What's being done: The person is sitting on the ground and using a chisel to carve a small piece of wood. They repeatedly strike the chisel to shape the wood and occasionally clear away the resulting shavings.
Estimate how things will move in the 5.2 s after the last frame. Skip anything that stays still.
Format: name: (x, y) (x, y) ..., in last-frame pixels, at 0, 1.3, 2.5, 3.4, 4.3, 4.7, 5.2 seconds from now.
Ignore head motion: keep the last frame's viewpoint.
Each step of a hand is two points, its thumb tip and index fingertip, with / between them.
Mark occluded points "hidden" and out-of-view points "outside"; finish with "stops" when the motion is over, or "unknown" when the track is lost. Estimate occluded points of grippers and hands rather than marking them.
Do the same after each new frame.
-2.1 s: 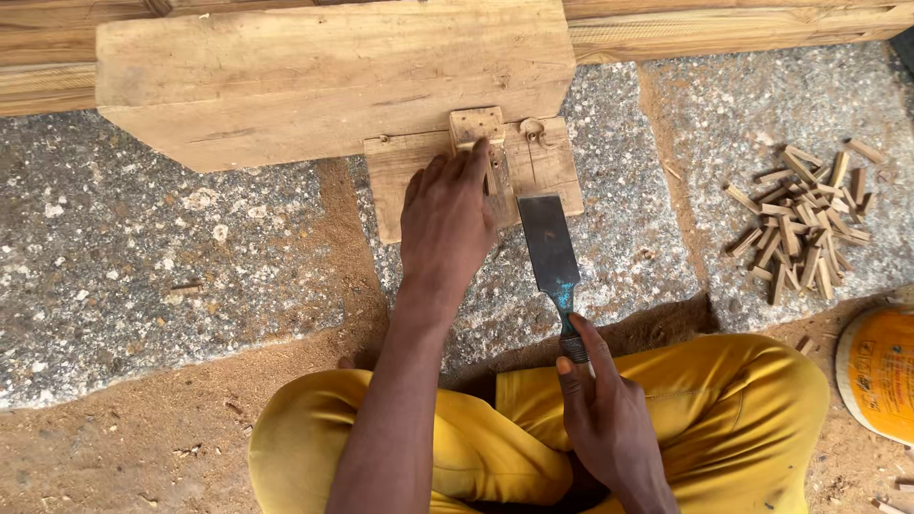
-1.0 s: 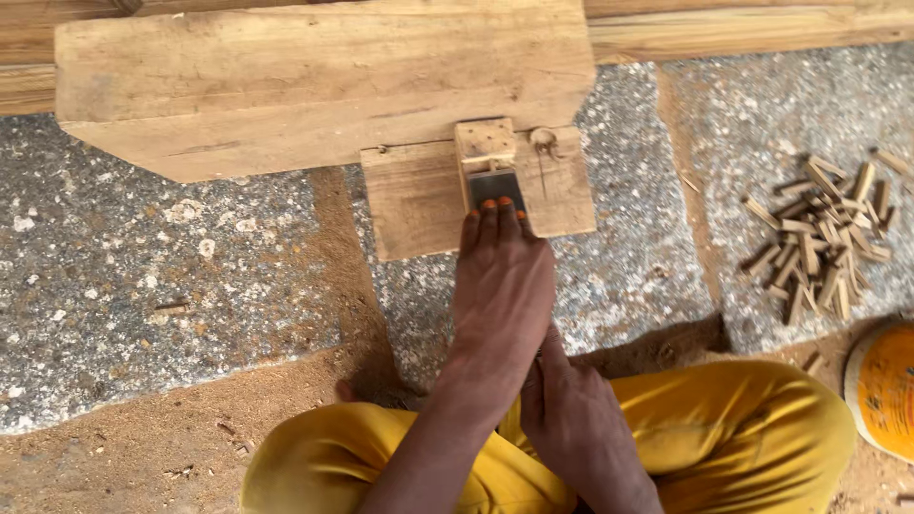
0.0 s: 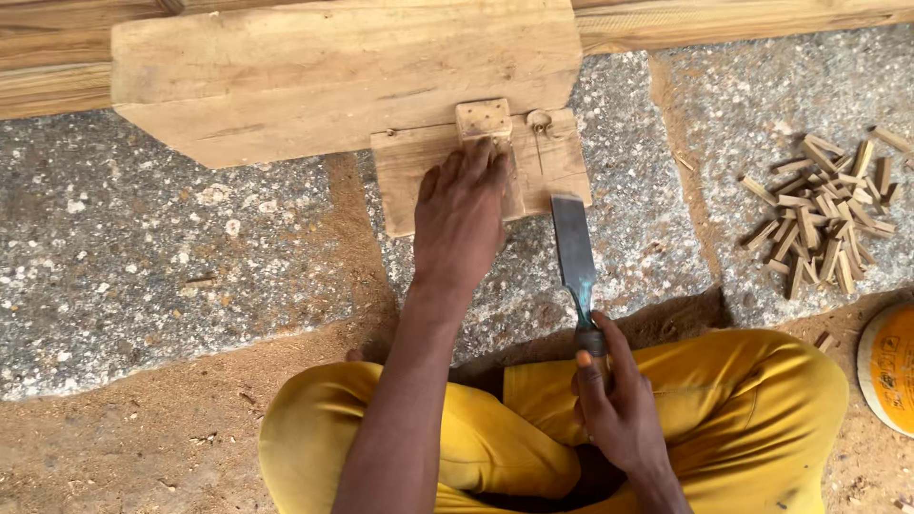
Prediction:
wide flat chisel with blue neck: (581, 293) (566, 283) (562, 277) (558, 288) (535, 283) stops
left hand: (478, 197)/(499, 151) (469, 195)/(488, 165) (501, 192)/(504, 164) (469, 188)/(499, 160) (480, 198)/(495, 160) stops
right hand: (581, 358)/(593, 316) (567, 347)/(581, 306) (561, 340)/(576, 300) (565, 371)/(576, 308) (539, 362)/(552, 305) (539, 360)/(551, 302) (544, 356)/(553, 300)

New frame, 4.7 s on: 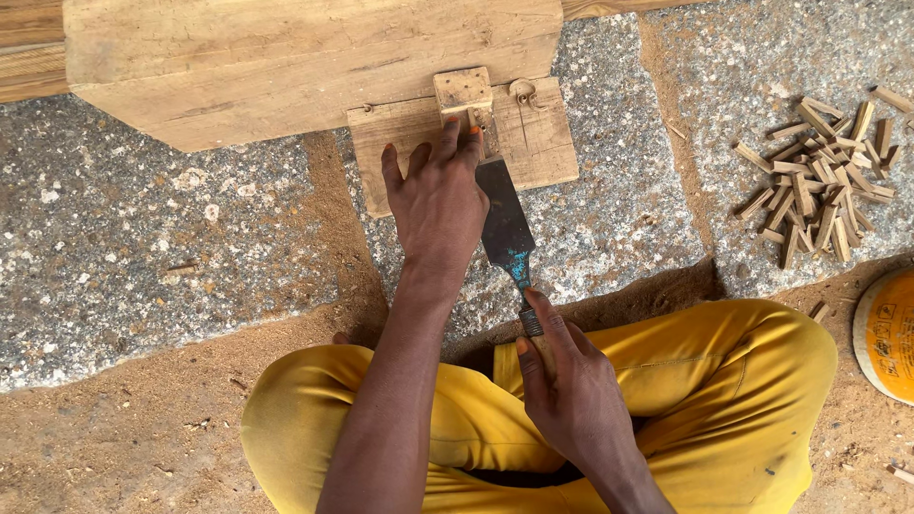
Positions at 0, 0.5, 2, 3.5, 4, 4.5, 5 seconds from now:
wide flat chisel with blue neck: (517, 266) (519, 265) (525, 254) (491, 219) (487, 209) (550, 243) (552, 250)
left hand: (457, 179)/(473, 141) (459, 181)/(472, 138) (495, 194)/(539, 139) (558, 199)/(594, 171) (546, 169)/(581, 149) (471, 178)/(480, 145) (462, 168)/(478, 143)
right hand: (519, 346)/(531, 285) (524, 341)/(533, 284) (530, 328)/(534, 267) (487, 279)/(494, 234) (488, 274)/(496, 224) (549, 316)/(560, 263) (549, 318)/(562, 268)

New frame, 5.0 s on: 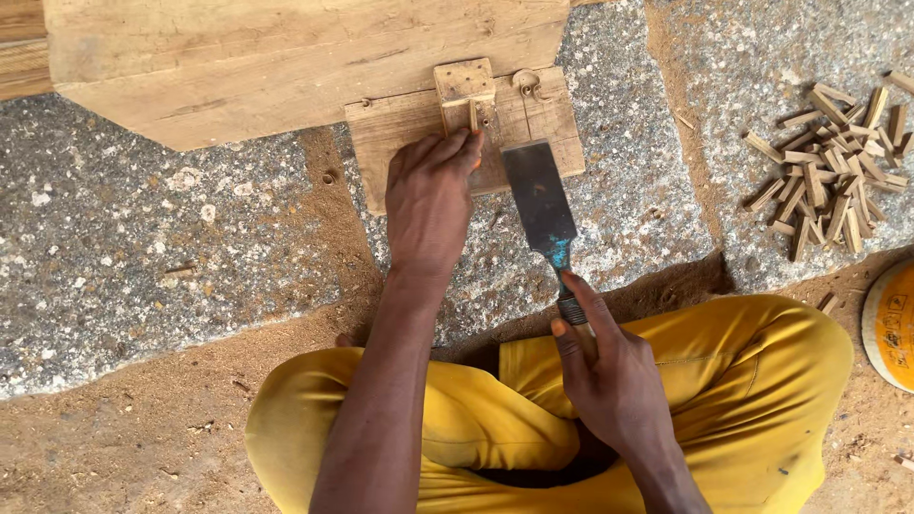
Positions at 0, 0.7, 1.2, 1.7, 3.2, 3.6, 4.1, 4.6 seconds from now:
wide flat chisel with blue neck: (557, 253) (550, 255) (541, 261) (526, 260) (525, 262) (528, 261) (542, 251) (535, 255)
left hand: (461, 165)/(478, 139) (463, 164)/(478, 139) (462, 185)/(478, 140) (460, 181)/(477, 144) (461, 178)/(478, 140) (460, 179)/(477, 142) (458, 179)/(473, 142) (466, 169)/(484, 134)
right hand: (555, 324)/(568, 271) (552, 337)/(568, 275) (544, 342)/(558, 284) (530, 344)/(542, 283) (530, 344)/(541, 277) (533, 337)/(542, 282) (559, 322)/(562, 270) (545, 329)/(549, 270)

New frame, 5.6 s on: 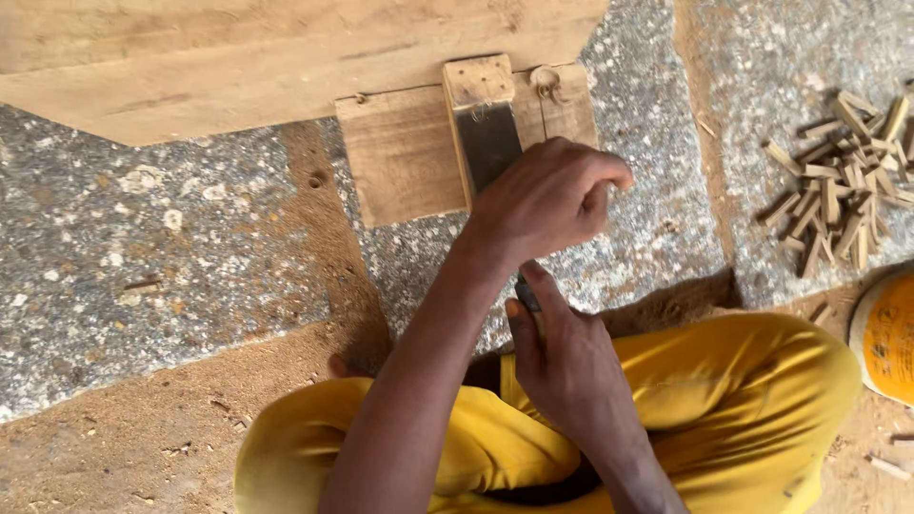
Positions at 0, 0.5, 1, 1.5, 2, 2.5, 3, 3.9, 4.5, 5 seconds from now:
wide flat chisel with blue neck: (510, 226) (589, 256) (572, 278) (569, 273) (544, 264) (524, 218) (588, 241) (577, 221) (613, 248) (592, 286)
left hand: (589, 196)/(618, 192) (448, 155)/(480, 107) (461, 185)/(502, 122) (458, 180)/(500, 124) (508, 227)/(515, 177) (494, 197)/(502, 136) (468, 167)/(469, 114) (473, 179)/(497, 149) (444, 168)/(495, 140) (493, 166)/(488, 150)
right hand: (512, 309)/(525, 265) (585, 338)/(606, 284) (575, 358)/(585, 297) (574, 355)/(578, 294) (547, 345)/(556, 285) (526, 303)/(530, 245) (581, 321)/(591, 257) (579, 302)/(590, 251) (604, 322)/(615, 276) (589, 366)/(600, 318)

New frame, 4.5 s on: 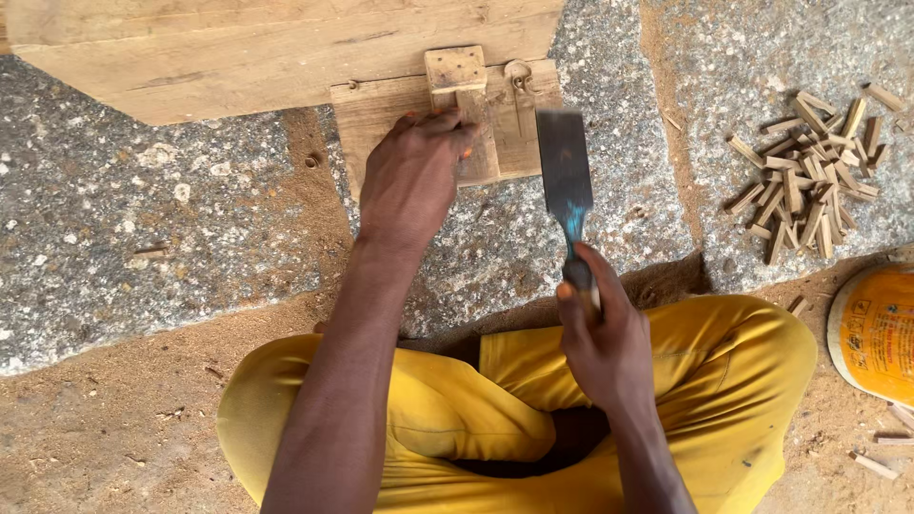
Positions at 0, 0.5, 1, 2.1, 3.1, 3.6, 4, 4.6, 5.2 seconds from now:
wide flat chisel with blue neck: (573, 221) (556, 259) (537, 263) (508, 251) (510, 251) (509, 252) (512, 249) (500, 244) (481, 189)
left hand: (421, 151)/(467, 128) (465, 150)/(462, 137) (468, 147)/(467, 133) (457, 157)/(469, 128) (458, 155)/(469, 130) (458, 156)/(469, 131) (457, 155)/(469, 129) (493, 206)/(495, 187) (478, 165)/(481, 134)
right hand: (565, 289)/(576, 249) (552, 331)/(565, 290) (537, 337)/(548, 291) (508, 333)/(522, 277) (509, 334)/(524, 279) (510, 332)/(524, 276) (514, 329)/(526, 273) (497, 319)/(513, 272) (477, 268)/(494, 210)

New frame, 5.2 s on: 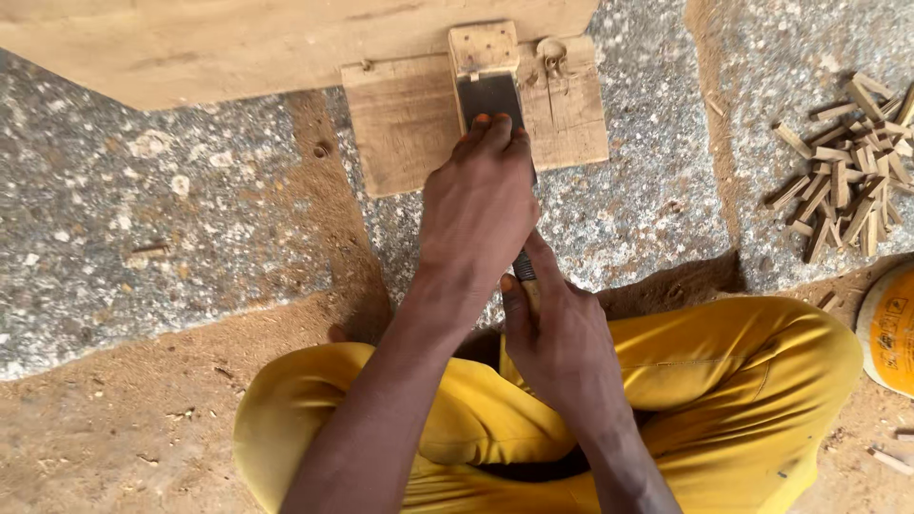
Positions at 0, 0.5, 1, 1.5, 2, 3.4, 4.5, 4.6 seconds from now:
wide flat chisel with blue neck: (513, 198) (589, 244) (557, 266) (549, 258) (534, 250) (572, 260) stops
left hand: (508, 169)/(511, 136) (469, 156)/(494, 108) (481, 179)/(491, 119) (469, 163)/(488, 112) (521, 210)/(525, 167) (466, 153)/(498, 116) (468, 164)/(496, 116) (467, 168)/(495, 116)
right hand: (509, 287)/(528, 224) (579, 329)/(594, 269) (554, 350)/(570, 286) (545, 340)/(558, 274) (529, 324)/(548, 274) (565, 339)/(581, 282) (573, 342)/(588, 287) (571, 343)/(586, 287)

